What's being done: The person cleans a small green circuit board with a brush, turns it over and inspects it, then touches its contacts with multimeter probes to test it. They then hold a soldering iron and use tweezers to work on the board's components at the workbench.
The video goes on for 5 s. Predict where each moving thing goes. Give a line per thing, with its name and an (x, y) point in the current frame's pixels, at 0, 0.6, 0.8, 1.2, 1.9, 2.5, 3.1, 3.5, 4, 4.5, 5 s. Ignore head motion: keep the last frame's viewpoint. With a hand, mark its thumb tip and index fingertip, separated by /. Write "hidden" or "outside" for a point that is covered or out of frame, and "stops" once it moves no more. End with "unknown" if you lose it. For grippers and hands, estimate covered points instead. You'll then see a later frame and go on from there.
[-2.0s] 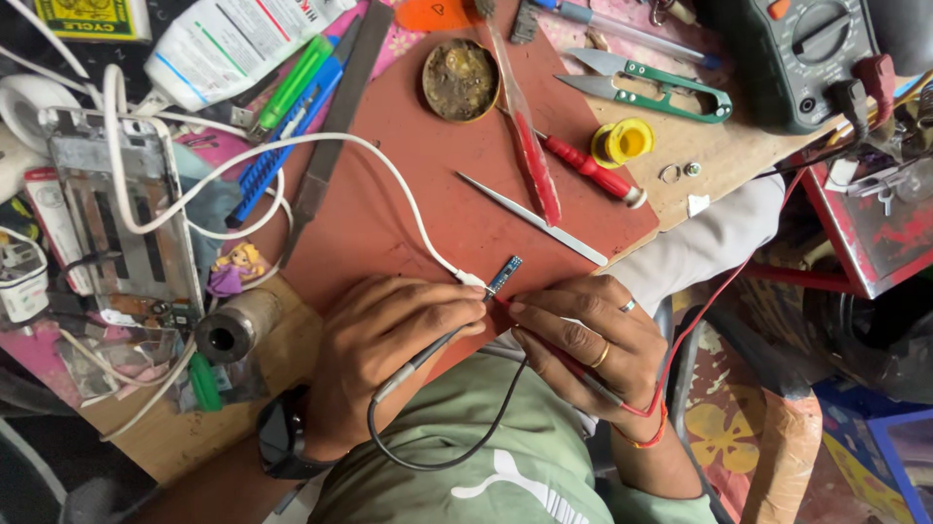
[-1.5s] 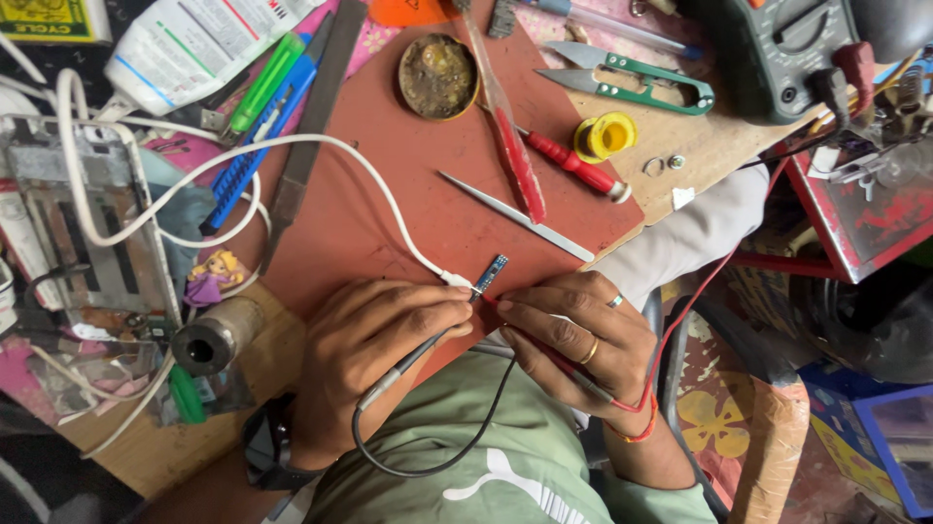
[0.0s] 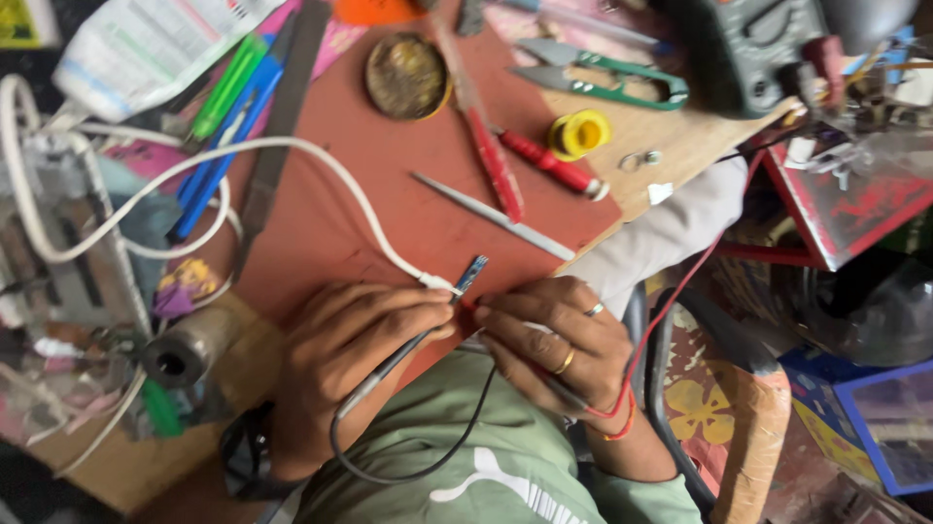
red multimeter probe: (525, 360) (517, 361) (514, 363) (502, 371) (505, 368) (779, 285) (815, 72) (579, 337) (527, 365) stops
dark grey digital multimeter: (758, 26) (758, 26) (758, 26) (758, 26) (758, 26) (758, 26) outside (754, 23) stops
right hand: (488, 331)/(489, 311) (478, 327)/(482, 308) (474, 329)/(480, 311) (471, 330)/(476, 317) (474, 336)/(479, 318) (761, 275)/(751, 216) (709, 78)/(742, 70) (559, 360)/(597, 305) (498, 334)/(498, 319) (494, 333)/(491, 318) (495, 335)/(485, 323)

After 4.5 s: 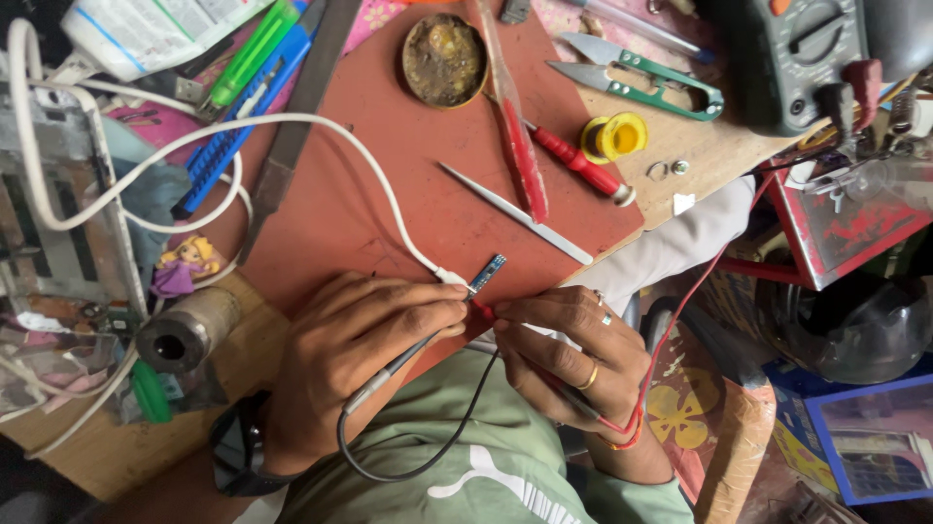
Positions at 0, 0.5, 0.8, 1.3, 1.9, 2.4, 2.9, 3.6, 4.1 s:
small blue-green circuit board: (487, 274) (487, 274) (487, 274) (487, 274) (487, 274) (487, 274) (477, 279) (472, 261) (471, 262)
white USB cable: (311, 118) (311, 118) (311, 118) (311, 118) (311, 118) (311, 118) (311, 118) (353, 91) (372, 103)
black multimeter probe: (404, 357) (404, 356) (406, 358) (407, 359) (407, 363) (405, 356) (401, 356) (389, 361) (381, 367)
red multimeter probe: (536, 367) (535, 365) (535, 366) (537, 367) (537, 367) (538, 367) (540, 291) (543, 260) (546, 264)
left hand: (438, 341)/(453, 303) (440, 334)/(457, 304) (438, 332)/(459, 302) (448, 340)/(454, 307) (450, 344)/(453, 311) (447, 345)/(449, 312) (441, 343)/(444, 311) (412, 331)/(421, 302) (426, 321)/(426, 302)
right hand: (506, 335)/(507, 321) (507, 337)/(502, 325) (509, 339)/(504, 327) (506, 333)/(507, 323) (506, 333)/(507, 322) (506, 331)/(510, 320) (503, 290)/(501, 272) (481, 262)/(502, 244) (483, 263)/(503, 245)

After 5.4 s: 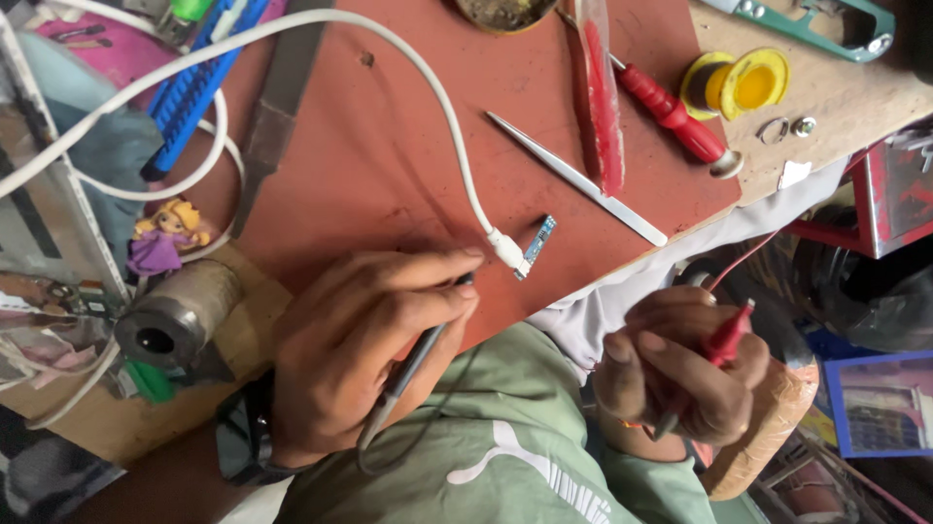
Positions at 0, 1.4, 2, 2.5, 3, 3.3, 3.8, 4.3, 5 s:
small blue-green circuit board: (536, 246) (532, 226) (623, 470) (591, 437) (597, 405) (591, 398) (578, 337) (563, 332) (562, 330)
white USB cable: (347, 16) (304, 57) (367, 109) (369, 119) (381, 109) (377, 99) (351, 95) (345, 92) (342, 92)
black multimeter probe: (417, 352) (375, 334) (511, 396) (500, 380) (511, 352) (507, 337) (493, 326) (488, 320) (491, 317)
red multimeter probe: (713, 358) (810, 448) (932, 506) (855, 509) (909, 501) (932, 479) outside outside outside
left hand: (461, 296)/(456, 289) (508, 251)/(514, 238) (589, 467)/(621, 453) (566, 449)/(595, 437) (557, 415)/(602, 407) (563, 383)/(592, 381) (529, 367)/(574, 362) (515, 351)/(565, 361) (509, 330)/(566, 356)
right hand: (625, 325)/(667, 338) (618, 320)/(656, 331) (667, 437)/(707, 409) (564, 416)/(610, 414) (572, 399)/(642, 404) (696, 461)/(754, 454) (752, 398)/(767, 386) (684, 386)/(693, 364) (658, 371)/(675, 364)

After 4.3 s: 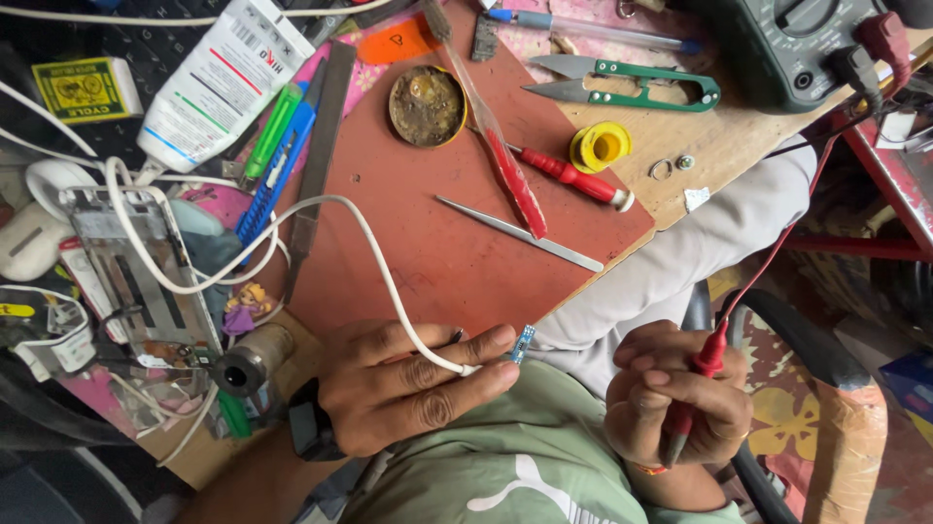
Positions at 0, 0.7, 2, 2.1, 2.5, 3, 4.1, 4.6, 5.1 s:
white USB cable: (338, 199) (339, 200) (348, 199) (349, 199) (354, 203) (357, 203) (361, 200) (364, 197) (368, 193)
black multimeter probe: (450, 339) (454, 338) (459, 334) (459, 335) (461, 341) (462, 339) (413, 435) stops
red multimeter probe: (697, 381) (686, 383) (602, 327) (566, 333) stops
left hand: (480, 365)/(508, 363) (477, 350)/(509, 359) (481, 357)/(512, 357) (484, 356)/(512, 357) (491, 364)/(515, 363) (485, 373)/(514, 369) (504, 366)/(502, 356) stops
right hand: (652, 391)/(668, 373) (632, 382)/(650, 376) (648, 315)/(567, 310) (591, 322)/(541, 330) (550, 408)/(528, 380) (503, 402)/(551, 312) (509, 396)/(553, 325) stops

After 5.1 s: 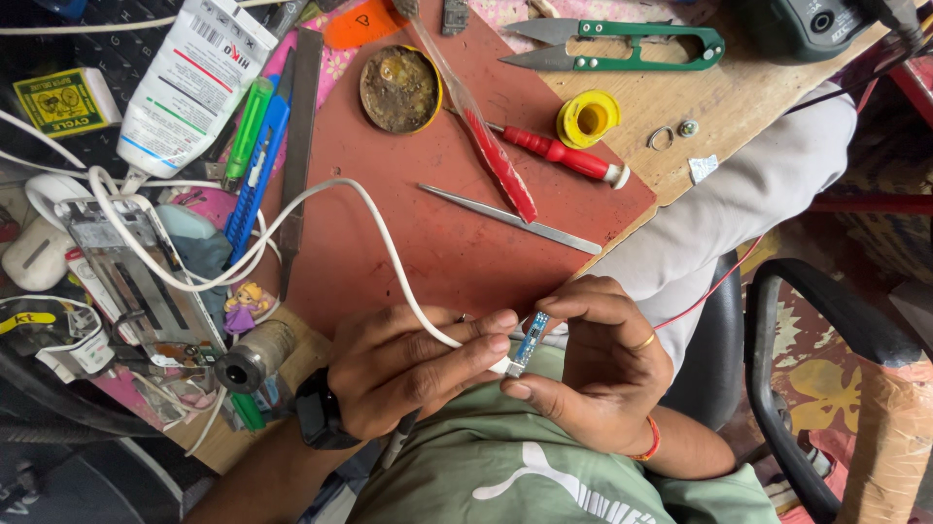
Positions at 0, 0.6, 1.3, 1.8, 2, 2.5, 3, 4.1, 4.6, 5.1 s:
small blue-green circuit board: (528, 344) (521, 346) (518, 343) (519, 335) (520, 327) (520, 320) stops
white USB cable: (345, 182) (341, 183) (342, 185) (337, 190) (333, 183) (321, 189) stops
black multimeter probe: (407, 421) (408, 406) (408, 409) (401, 417) (392, 409) stops
right hand: (510, 387)/(556, 307) (507, 396)/(549, 304) (506, 392)/(550, 299) (514, 381)/(596, 290) (515, 366)/(604, 293) (513, 359)/(600, 294) stops

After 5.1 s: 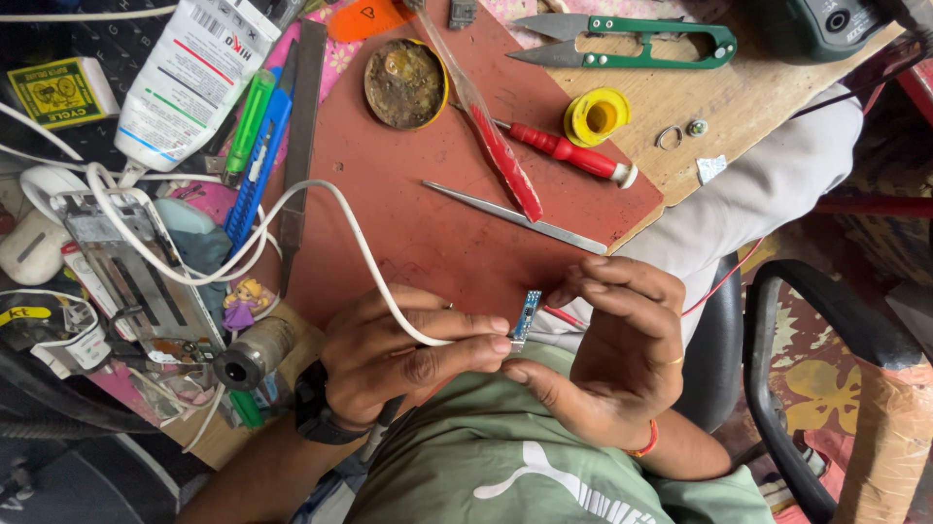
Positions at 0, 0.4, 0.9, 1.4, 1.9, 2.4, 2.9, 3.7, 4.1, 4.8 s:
small blue-green circuit board: (525, 319) (527, 318) (525, 317) (525, 317) (528, 319) (531, 320) (533, 318) (530, 328) (524, 280) (514, 264)
white USB cable: (322, 183) (322, 183) (323, 181) (322, 181) (317, 180) (319, 178) (321, 178) (316, 177) (332, 156) (334, 136)
black multimeter probe: (391, 409) (390, 409) (391, 406) (391, 406) (391, 407) (394, 406) (396, 405) (397, 405) (406, 369) (402, 350)
metal tweezers: (516, 217) (516, 217) (516, 217) (516, 217) (516, 217) (516, 217) (516, 217) (516, 217) (516, 217) (593, 249)
left hand: (493, 353)/(498, 346) (498, 360)/(498, 344) (495, 355)/(500, 340) (495, 354)/(500, 339) (487, 351)/(500, 341) (485, 346)/(501, 337) (491, 346)/(501, 338) (481, 361)/(504, 338) (497, 318)/(496, 295) (478, 299)/(488, 267)
right hand: (513, 366)/(601, 296) (520, 355)/(606, 285) (516, 349)/(577, 282) (517, 351)/(578, 283) (516, 345)/(579, 283) (518, 344)/(577, 283) (518, 341)/(577, 282) (515, 339)/(578, 286) (596, 259)/(632, 240) (642, 251)/(672, 252)

